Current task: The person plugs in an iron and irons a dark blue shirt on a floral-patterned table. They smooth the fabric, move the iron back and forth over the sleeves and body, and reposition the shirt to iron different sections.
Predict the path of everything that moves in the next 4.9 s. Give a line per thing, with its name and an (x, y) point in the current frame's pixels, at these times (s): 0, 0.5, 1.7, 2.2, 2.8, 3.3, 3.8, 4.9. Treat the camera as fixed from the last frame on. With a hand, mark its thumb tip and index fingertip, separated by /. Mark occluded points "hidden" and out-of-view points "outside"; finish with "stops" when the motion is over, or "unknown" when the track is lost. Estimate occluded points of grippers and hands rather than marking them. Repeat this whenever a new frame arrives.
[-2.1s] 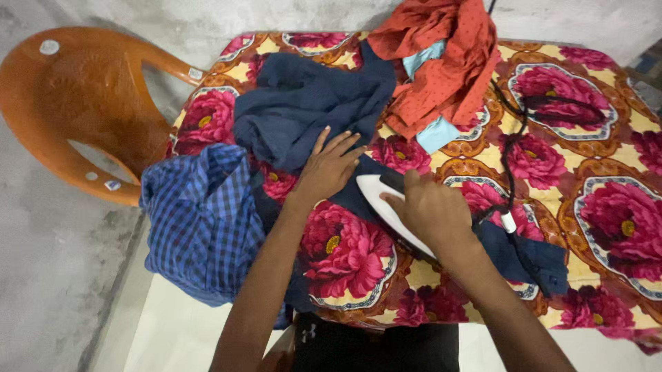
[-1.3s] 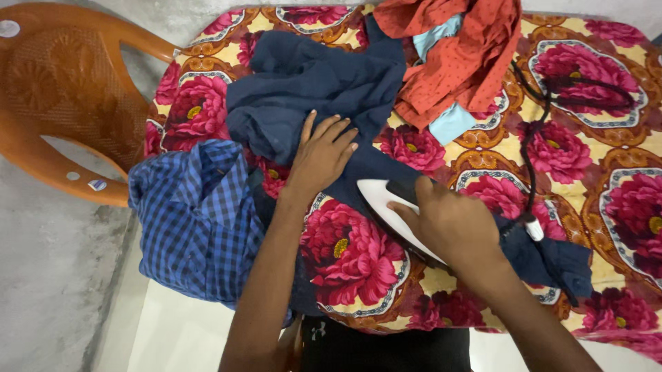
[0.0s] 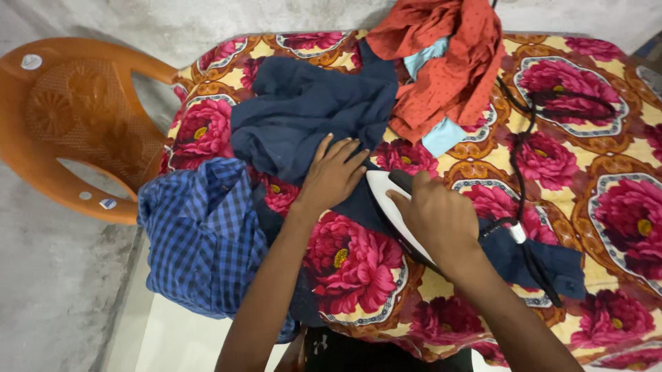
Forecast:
white and black electric iron: (408, 215) (458, 254) (508, 288) (510, 256) (501, 239) (508, 247) (495, 243) (470, 239)
dark blue shirt: (319, 130) (324, 135) (338, 145) (341, 146) (347, 150) (347, 150) (351, 150) (356, 144)
left hand: (364, 170)/(366, 151) (383, 182)/(385, 163) (408, 220)/(411, 177) (412, 220)/(416, 178) (468, 214)/(478, 220) (500, 218)/(504, 221) (505, 220)/(496, 230) (494, 240)/(463, 239)
right hand: (391, 195)/(424, 192) (438, 229)/(479, 236) (496, 256)/(537, 266) (497, 222)/(538, 226) (496, 210)/(523, 202) (592, 268)/(593, 268) (553, 278)/(567, 270) (596, 254)/(610, 249)

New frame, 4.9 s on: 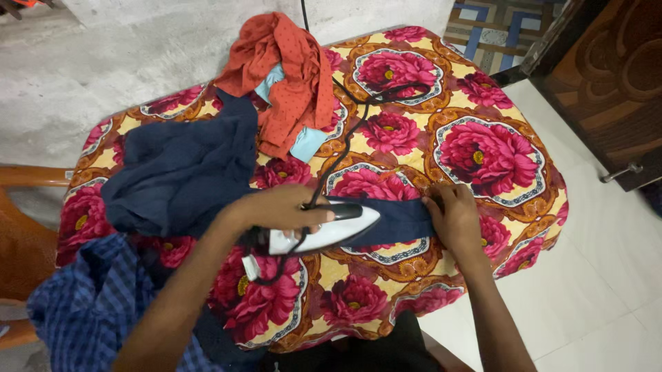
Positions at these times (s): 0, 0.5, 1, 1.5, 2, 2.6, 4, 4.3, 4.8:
white and black electric iron: (314, 227) (314, 217) (360, 208) (328, 207) (326, 227) (350, 224) (357, 214) (363, 207) (428, 129)
left hand: (328, 221)/(313, 230) (329, 200)/(315, 202) (378, 196)/(353, 192) (343, 204)/(319, 201) (342, 217)/(329, 212) (370, 212)/(347, 209) (380, 201)/(347, 199) (381, 192)/(355, 203) (423, 143)/(424, 123)
right hand: (427, 199)/(434, 191) (436, 193)/(439, 189) (443, 211)/(453, 200) (444, 222)/(448, 215) (446, 222)/(449, 213) (446, 221)/(451, 211) (440, 198)/(443, 191) (456, 199)/(460, 195) (453, 202)/(458, 193)

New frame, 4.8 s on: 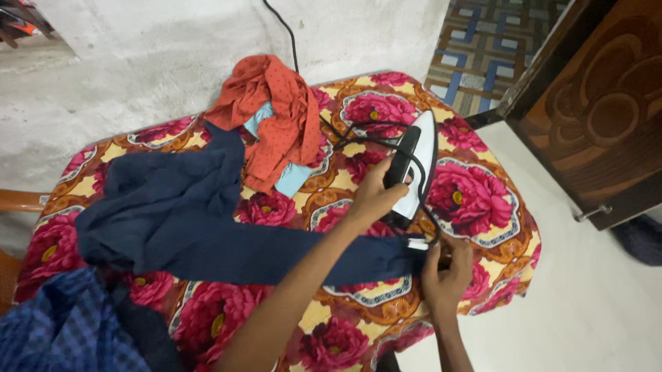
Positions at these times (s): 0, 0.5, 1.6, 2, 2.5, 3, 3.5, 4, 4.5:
white and black electric iron: (412, 170) (413, 152) (415, 183) stops
dark blue shirt: (186, 221) (192, 213) (180, 222) (179, 220) (169, 225) (172, 224) (163, 220) (162, 214) (162, 221)
left hand: (406, 185)/(407, 165) (429, 197)/(419, 170) (385, 262)/(381, 233) (293, 286)/(279, 244) (216, 287)/(218, 261) (199, 278)/(205, 265) (191, 241)/(193, 237) (180, 249)/(173, 231) (147, 207)/(147, 198)
right hand: (436, 244)/(441, 235) (438, 240)/(442, 244) (402, 253)/(407, 245) (383, 268)/(393, 241) (398, 280)/(397, 260) (393, 285)/(390, 266) (392, 277)/(391, 262) (408, 263)/(405, 253) (390, 276)/(388, 269)

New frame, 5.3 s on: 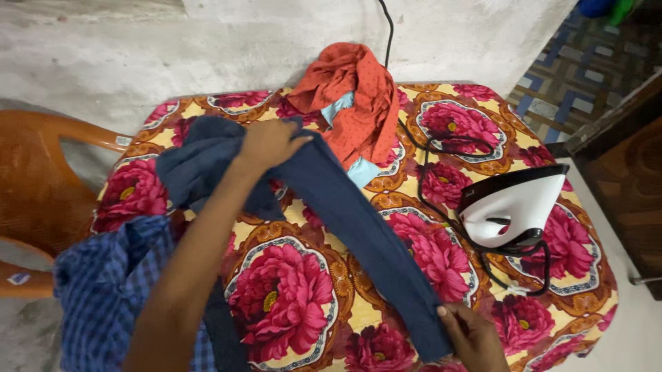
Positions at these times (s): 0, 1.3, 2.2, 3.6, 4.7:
left hand: (310, 141)/(291, 135) (339, 208)/(331, 185) (367, 250)/(369, 238) (393, 281)/(407, 276) (428, 305)/(434, 293)
right hand: (443, 314)/(439, 310) (427, 297)/(440, 267) (432, 292)/(444, 274) (441, 248)/(445, 242) (539, 236)/(545, 232)

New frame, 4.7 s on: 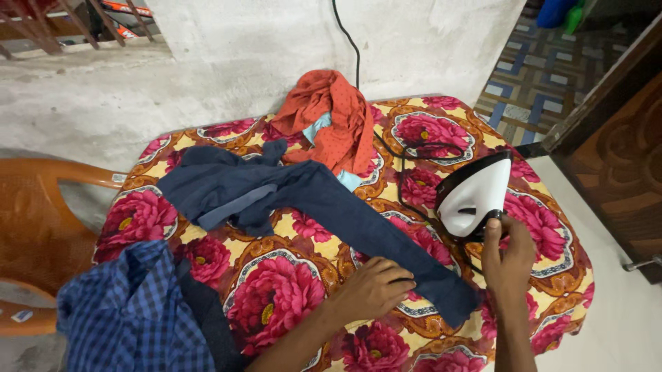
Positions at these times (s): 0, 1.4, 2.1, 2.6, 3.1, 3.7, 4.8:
white and black electric iron: (475, 198) (477, 199) (443, 249) (432, 264) (442, 263) (401, 253) (380, 240)
left hand: (407, 298)/(411, 286) (396, 279)/(391, 261) (367, 248)/(353, 230) (357, 248)/(348, 231) (355, 248)/(345, 230) (345, 243)/(332, 225) (302, 217)/(291, 201)
right hand: (493, 222)/(500, 219) (461, 219)/(473, 212) (443, 264)/(461, 240) (412, 258)/(432, 240) (427, 264)/(450, 249) (377, 226)/(403, 222) (355, 214)/(385, 220)

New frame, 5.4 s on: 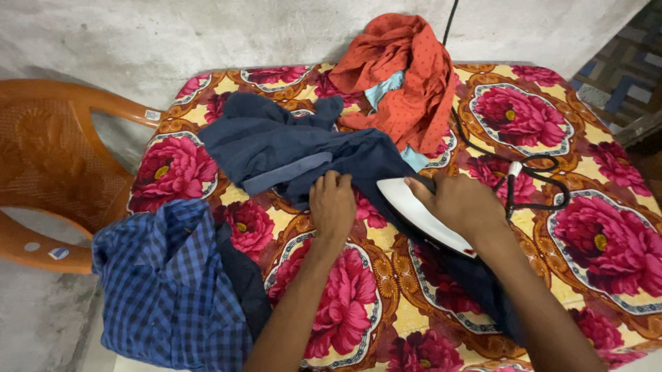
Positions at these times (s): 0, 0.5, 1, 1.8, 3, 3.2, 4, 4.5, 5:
white and black electric iron: (428, 215) (402, 197) (434, 210) (467, 235) (409, 187) (401, 185) (390, 186) (443, 227) (472, 239)
dark blue shirt: (331, 159) (331, 158) (339, 160) (334, 156) (317, 149) (317, 147) (312, 149) (321, 151) (319, 155)
left hand: (346, 185)/(346, 177) (348, 184)/(345, 168) (383, 201)/(374, 190) (380, 175)/(374, 162) (367, 204)/(371, 133) (360, 204)/(360, 135) stops
right hand: (409, 183)/(441, 192) (380, 163)/(410, 172) (418, 172)/(442, 184) (452, 203)/(478, 208) (392, 164)/(421, 161) (379, 164)/(407, 163) (369, 158)/(401, 162) (421, 199)/(445, 201) (456, 215)/(474, 208)

